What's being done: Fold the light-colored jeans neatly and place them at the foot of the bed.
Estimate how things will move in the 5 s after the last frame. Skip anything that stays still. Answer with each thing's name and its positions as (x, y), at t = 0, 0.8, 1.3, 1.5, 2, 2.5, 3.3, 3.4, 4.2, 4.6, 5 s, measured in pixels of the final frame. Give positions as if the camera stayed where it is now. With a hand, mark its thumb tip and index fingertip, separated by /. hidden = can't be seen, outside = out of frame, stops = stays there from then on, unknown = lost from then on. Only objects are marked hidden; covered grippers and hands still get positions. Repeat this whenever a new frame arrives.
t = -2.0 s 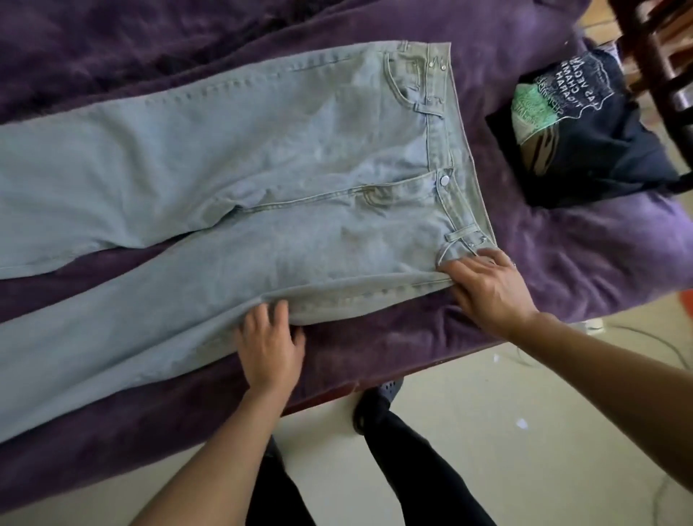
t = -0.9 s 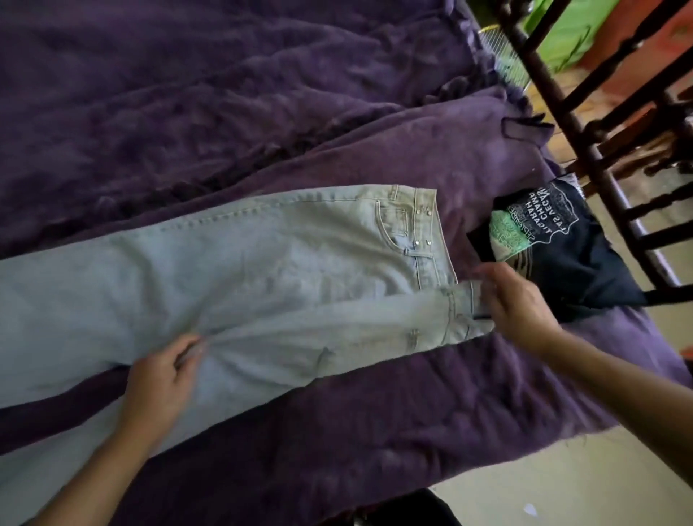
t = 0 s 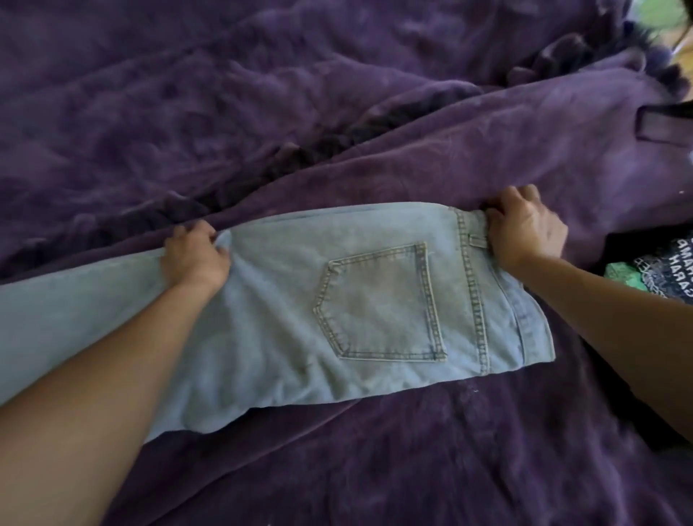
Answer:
light blue jeans: (265, 314) (171, 343) outside (75, 392) (152, 348) (107, 347) (253, 325) (270, 314) (278, 321) (172, 351) (196, 334)
left hand: (220, 245)/(213, 237) outside outside outside outside outside (193, 383)/(206, 350) (217, 390)/(224, 340) (260, 374)/(248, 332) (217, 400)/(216, 368) (192, 391)/(172, 350)
right hand: (495, 206)/(496, 200) (72, 406)/(116, 379) outside outside (180, 282)/(197, 245) (30, 436)/(58, 346) (267, 378)/(291, 329) (270, 378)/(292, 328) (469, 275)/(489, 278) (228, 272)/(254, 223) (203, 301)/(214, 281)

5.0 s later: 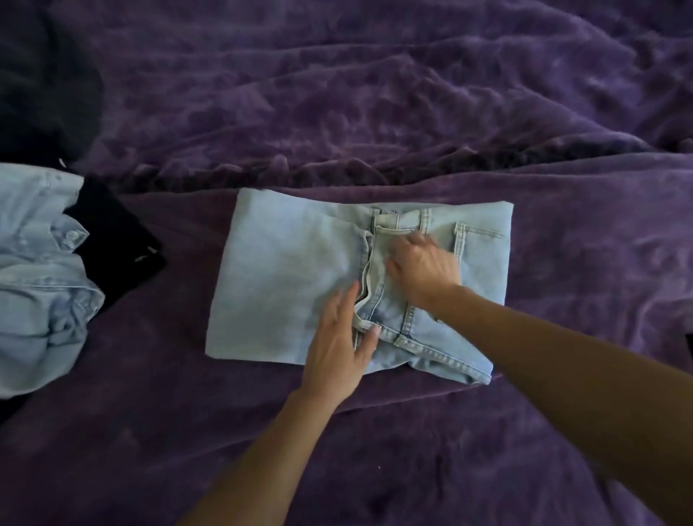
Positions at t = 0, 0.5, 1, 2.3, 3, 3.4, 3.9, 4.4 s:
light blue jeans: (357, 282) (355, 282) (361, 284) (278, 279) (280, 271) (280, 275) (333, 353) outside
left hand: (376, 324)/(360, 286) (394, 323)/(383, 341) (412, 369)/(423, 330) (223, 346)/(215, 303) (220, 339)/(237, 297) (252, 231)/(243, 201) (293, 298)/(284, 255) outside/(682, 390)
right hand: (385, 254)/(391, 241) (413, 252)/(413, 220) (476, 354)/(479, 316) (236, 206)/(265, 172) (271, 314)/(287, 265) (291, 312)/(330, 276) (357, 390)/(406, 335) outside

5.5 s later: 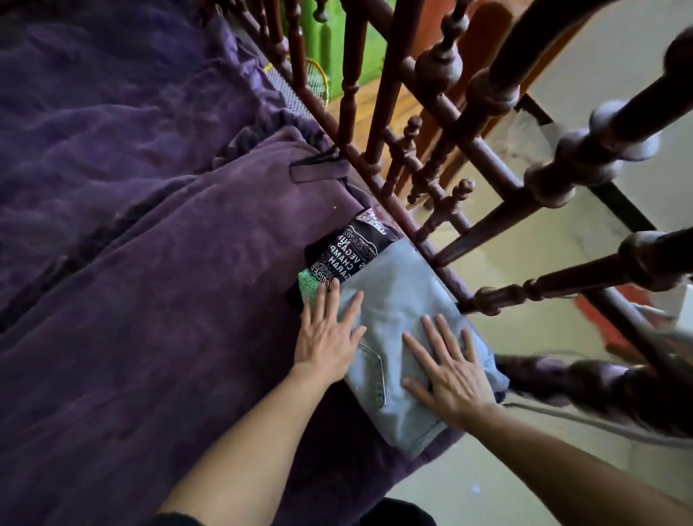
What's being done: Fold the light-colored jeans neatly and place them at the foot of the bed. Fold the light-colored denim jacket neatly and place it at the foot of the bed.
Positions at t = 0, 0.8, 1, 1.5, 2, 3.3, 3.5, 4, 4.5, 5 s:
light blue jeans: (403, 336) (409, 349) (409, 349) hidden hidden hidden hidden hidden hidden hidden
left hand: (363, 324)/(358, 287) outside outside unknown
right hand: (404, 379)/(410, 335) (360, 463)/(364, 437) outside outside outside unknown

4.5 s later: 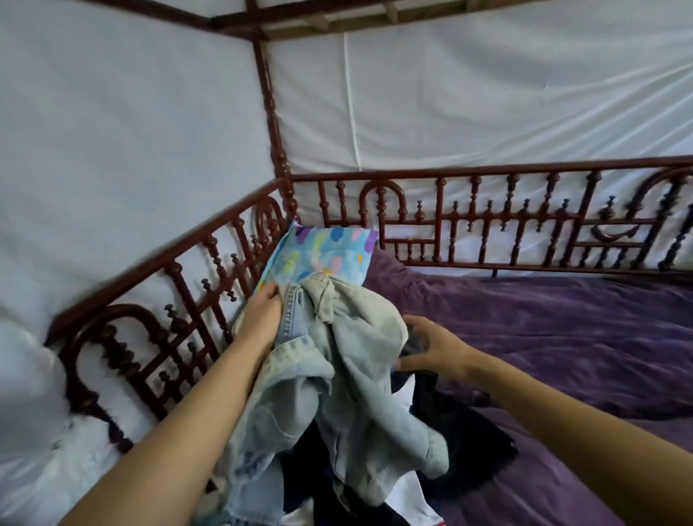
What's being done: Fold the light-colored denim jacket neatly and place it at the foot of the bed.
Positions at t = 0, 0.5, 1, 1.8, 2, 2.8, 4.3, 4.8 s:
light blue sleeveless denim jacket: (336, 380) (384, 371) (406, 388) (431, 372) (422, 377) (411, 331) (423, 310) (597, 446)
left hand: (286, 293)/(296, 296) (305, 358)/(304, 334) (332, 294)/(334, 296) (339, 292)/(336, 301) (378, 258)/(371, 271) (292, 231)/(298, 227) (380, 169)/(353, 174) (660, 348)/(635, 329)
right hand: (391, 366)/(398, 323) (394, 296)/(391, 296) (448, 334)/(454, 312) (429, 293)/(435, 289) (425, 327)/(441, 275) (518, 202)/(489, 175) (521, 252)/(543, 242) outside

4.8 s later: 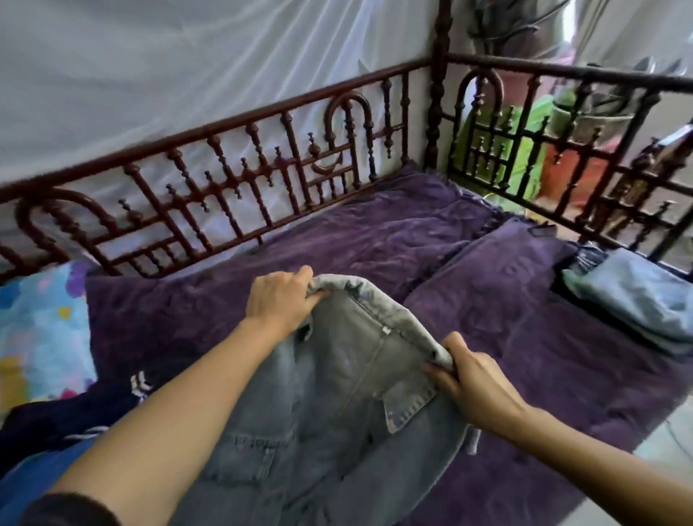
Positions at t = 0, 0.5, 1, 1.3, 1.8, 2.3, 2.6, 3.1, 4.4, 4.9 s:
light blue sleeveless denim jacket: (325, 412) (492, 342) (466, 366) (462, 367) (462, 377) (456, 377) (451, 365) (452, 366) (462, 374) (446, 367)
left hand: (328, 293)/(302, 288) (497, 259)/(480, 258) (402, 400)/(388, 406) (382, 398)/(377, 403) (354, 407)/(333, 411) (347, 354)/(344, 353) (340, 352)/(321, 355) (374, 402)/(361, 398) (394, 471)/(385, 466) (403, 488)/(380, 498)
right hand: (426, 366)/(452, 364) (574, 310)/(591, 313) (501, 316)/(502, 320) (475, 308)/(484, 311) (498, 327)/(504, 316) (440, 334)/(446, 335) (429, 299)/(427, 287) (448, 325)/(448, 325) (511, 382)/(514, 378) (509, 419)/(502, 405)

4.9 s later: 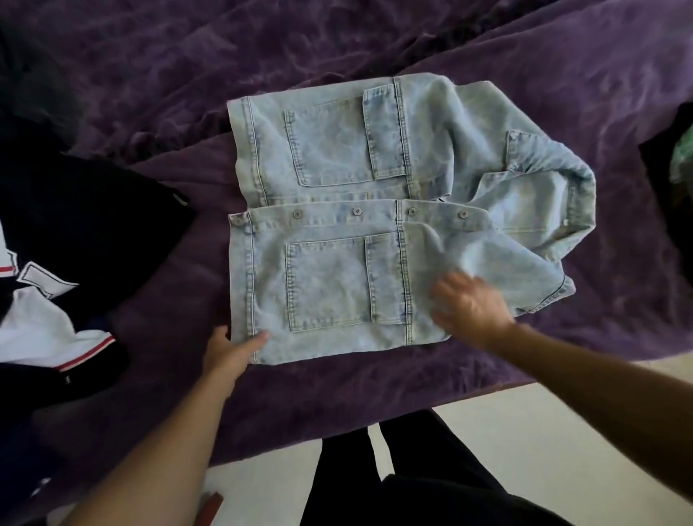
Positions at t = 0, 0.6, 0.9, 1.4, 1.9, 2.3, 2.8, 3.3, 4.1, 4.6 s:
light blue sleeveless denim jacket: (395, 217) (385, 240) (386, 236) (421, 230) (407, 231) (415, 235) (406, 234) (398, 245) (391, 232) (378, 236)
left hand: (270, 334)/(244, 330) (263, 368)/(239, 346) (389, 329)/(386, 316) (426, 335)/(414, 317) (424, 346)/(426, 324) (442, 360)/(446, 338) (346, 240)/(342, 219) (301, 250)/(302, 244) (246, 117)/(221, 84) (226, 156)/(234, 141)
right hand: (438, 313)/(440, 295) (507, 311)/(504, 307) (536, 241)/(532, 235) (585, 205)/(595, 223) (537, 320)/(516, 291) (561, 334)/(562, 329) (533, 183)/(529, 173) (466, 222)/(459, 201) (397, 98)/(413, 69) (415, 143)/(427, 130)

